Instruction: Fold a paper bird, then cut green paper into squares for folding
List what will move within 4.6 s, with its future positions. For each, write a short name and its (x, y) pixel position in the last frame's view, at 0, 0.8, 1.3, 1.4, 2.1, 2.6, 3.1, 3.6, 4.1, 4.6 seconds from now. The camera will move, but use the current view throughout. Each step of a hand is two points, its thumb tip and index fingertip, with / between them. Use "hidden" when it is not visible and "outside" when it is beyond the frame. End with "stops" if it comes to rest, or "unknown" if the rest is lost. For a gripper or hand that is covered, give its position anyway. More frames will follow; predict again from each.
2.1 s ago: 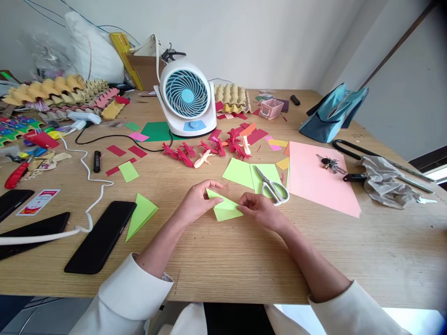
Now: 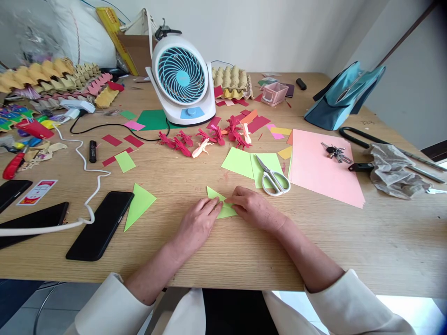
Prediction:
left hand: (214, 213)/(224, 204) (214, 217)/(226, 205) (228, 229)/(230, 209) (230, 231)/(232, 209) (237, 238)/(235, 208) (238, 237)/(235, 208) (237, 236)/(234, 208) (236, 237)/(232, 210) (225, 224)/(226, 209) (226, 204)/(228, 178)
right hand: (235, 204)/(225, 205) (236, 204)/(224, 206) (237, 202)/(225, 204) (237, 203)/(225, 204) (249, 207)/(236, 212) (254, 218)/(243, 217) (258, 211)/(244, 211) (240, 211)/(230, 209) stops

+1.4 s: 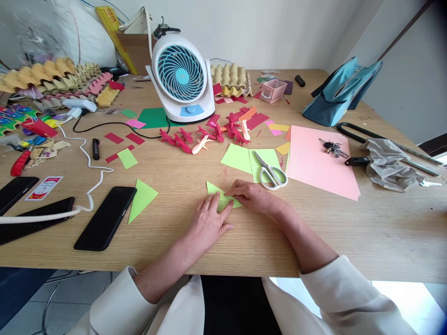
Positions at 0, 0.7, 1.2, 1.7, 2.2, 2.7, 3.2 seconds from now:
left hand: (229, 224)/(231, 202) (236, 230)/(234, 202) (237, 229)/(234, 202) (236, 228)/(233, 202) (235, 229)/(231, 204) (224, 216)/(225, 203) (225, 198)/(228, 174)
right hand: (236, 196)/(225, 197) (247, 200)/(235, 205) (252, 210)/(242, 210) (256, 204)/(243, 204) (238, 204)/(229, 203) stops

